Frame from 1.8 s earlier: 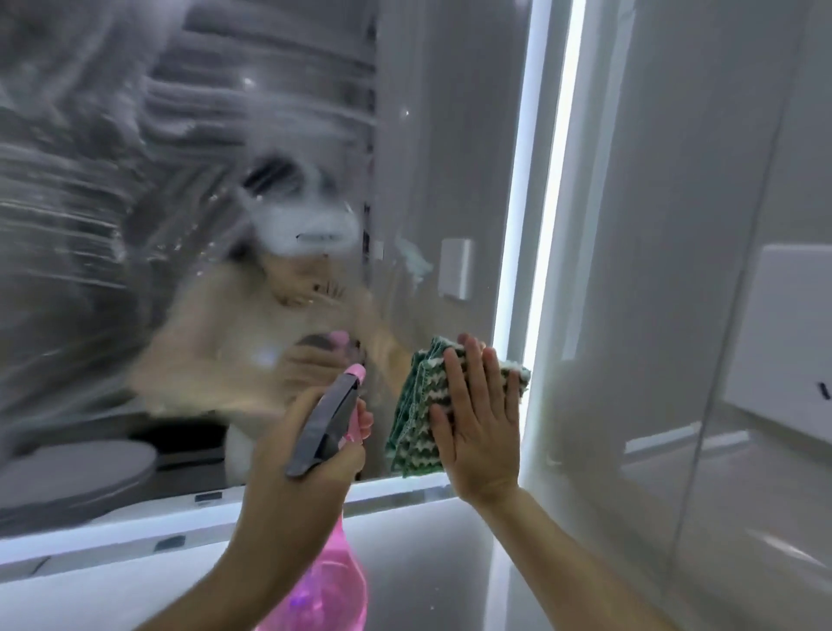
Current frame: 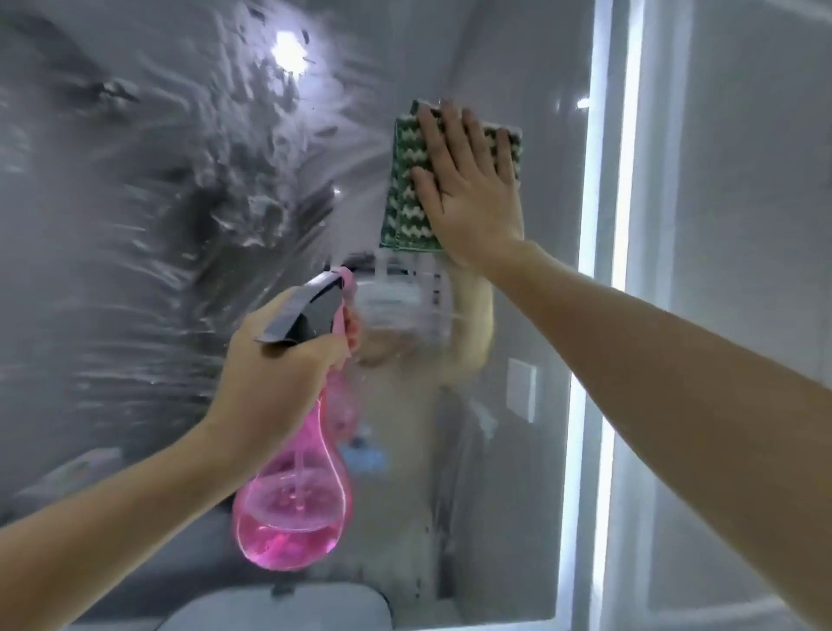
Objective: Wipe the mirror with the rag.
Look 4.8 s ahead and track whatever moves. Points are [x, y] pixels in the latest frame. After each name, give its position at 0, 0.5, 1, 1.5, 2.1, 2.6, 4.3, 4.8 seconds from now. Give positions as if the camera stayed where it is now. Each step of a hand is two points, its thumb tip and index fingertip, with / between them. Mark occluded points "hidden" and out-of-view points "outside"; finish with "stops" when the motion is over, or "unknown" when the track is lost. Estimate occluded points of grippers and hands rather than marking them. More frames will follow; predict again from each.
green and white zigzag rag: [445, 178] [448, 486] [432, 581] [440, 283] [439, 212] [349, 462] outside outside
pink spray bottle: [299, 436] outside outside [314, 554] [307, 431] outside [128, 139] [201, 129]
left hand: [347, 353]/[349, 314] outside/[379, 625] outside [356, 450]/[365, 427] [337, 354]/[348, 315] [209, 604]/[217, 562] [135, 2]/outside [233, 25]/outside
right hand: [423, 165]/[431, 106] [426, 482]/[432, 427] [408, 580]/[391, 531] [414, 282]/[402, 228] [413, 202]/[409, 147] [319, 460]/[311, 407] outside outside

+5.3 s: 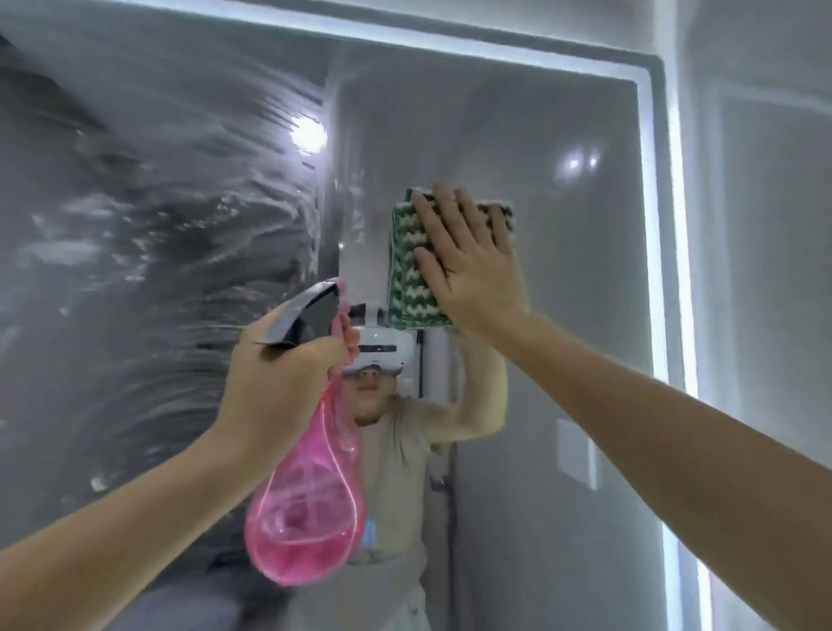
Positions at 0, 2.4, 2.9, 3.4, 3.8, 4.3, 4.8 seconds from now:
green and white zigzag rag: [445, 260] outside outside outside outside outside outside
pink spray bottle: [312, 449] hidden hidden outside outside outside outside
right hand: [421, 249]/[422, 197] outside outside outside outside/[278, 614] outside outside

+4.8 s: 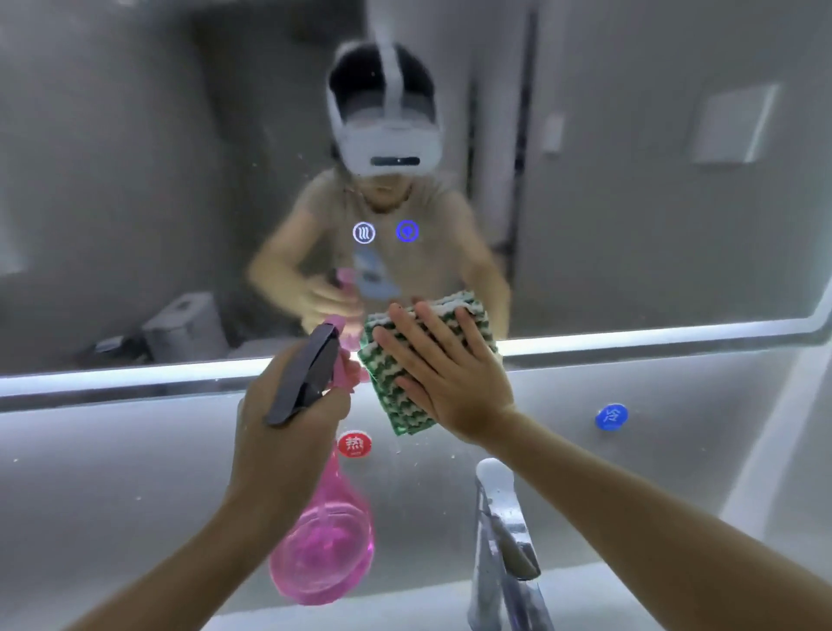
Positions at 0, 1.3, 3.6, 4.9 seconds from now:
green and white zigzag rag: [424, 359] outside outside outside
pink spray bottle: [324, 481] outside outside outside
left hand: [347, 400]/[349, 388] outside outside outside
right hand: [399, 361]/[384, 317] outside outside outside

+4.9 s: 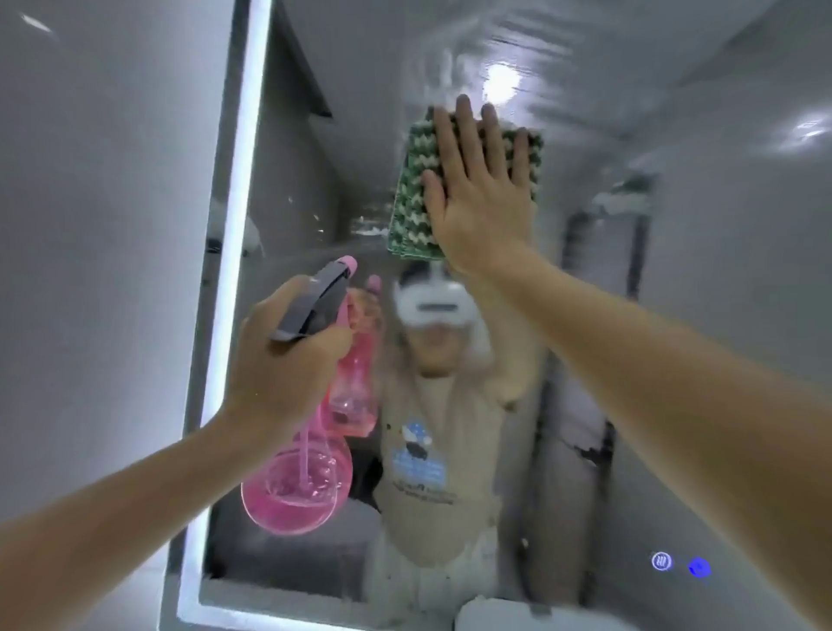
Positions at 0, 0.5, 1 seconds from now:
green and white zigzag rag: [459, 186] [260, 228] [567, 279]
pink spray bottle: [303, 416] [350, 453] [405, 496]
right hand: [432, 169]/[448, 109] [225, 227]/[213, 166] [546, 275]/[533, 223]

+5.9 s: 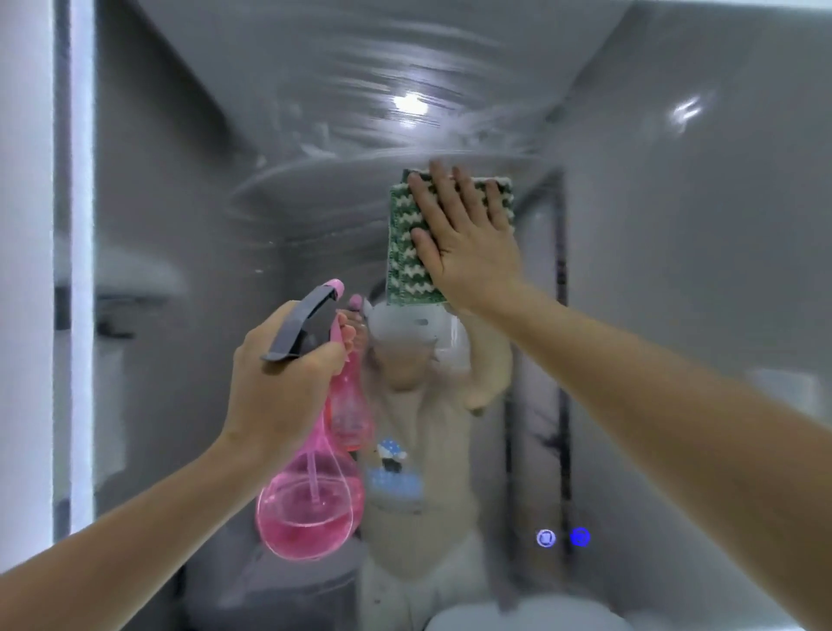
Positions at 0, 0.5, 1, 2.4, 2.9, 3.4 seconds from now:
green and white zigzag rag: [445, 237] [240, 276] [399, 262] [174, 192] [492, 135] [675, 205]
pink spray bottle: [312, 440] [322, 432] [333, 424] hidden hidden [586, 336]
right hand: [418, 229]/[420, 178] [212, 279]/[194, 225] [387, 270]/[357, 226] [147, 196]/[112, 148] [474, 118]/[469, 61] [666, 192]/[670, 139]

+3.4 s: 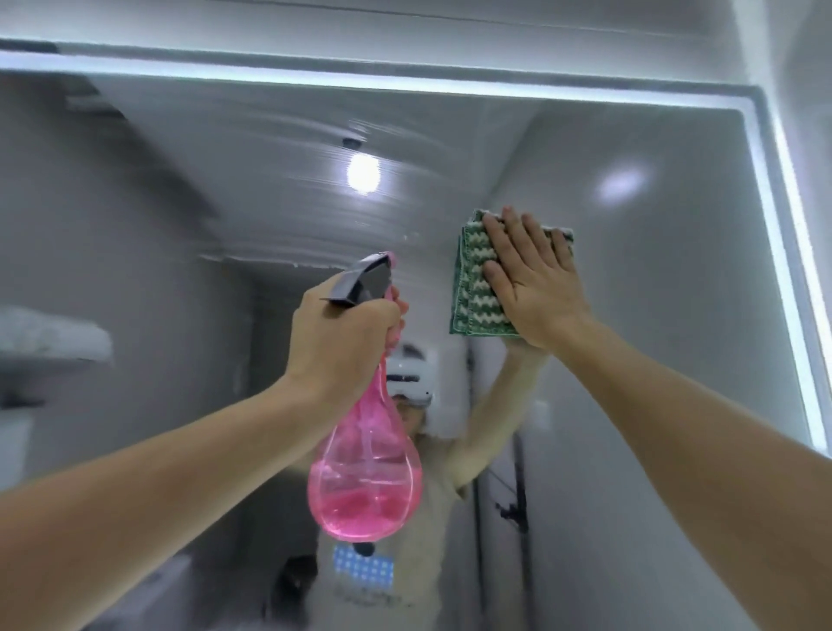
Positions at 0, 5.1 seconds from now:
green and white zigzag rag: [504, 275] [546, 303]
right hand: [490, 263]/[493, 213] [530, 287]/[525, 243]

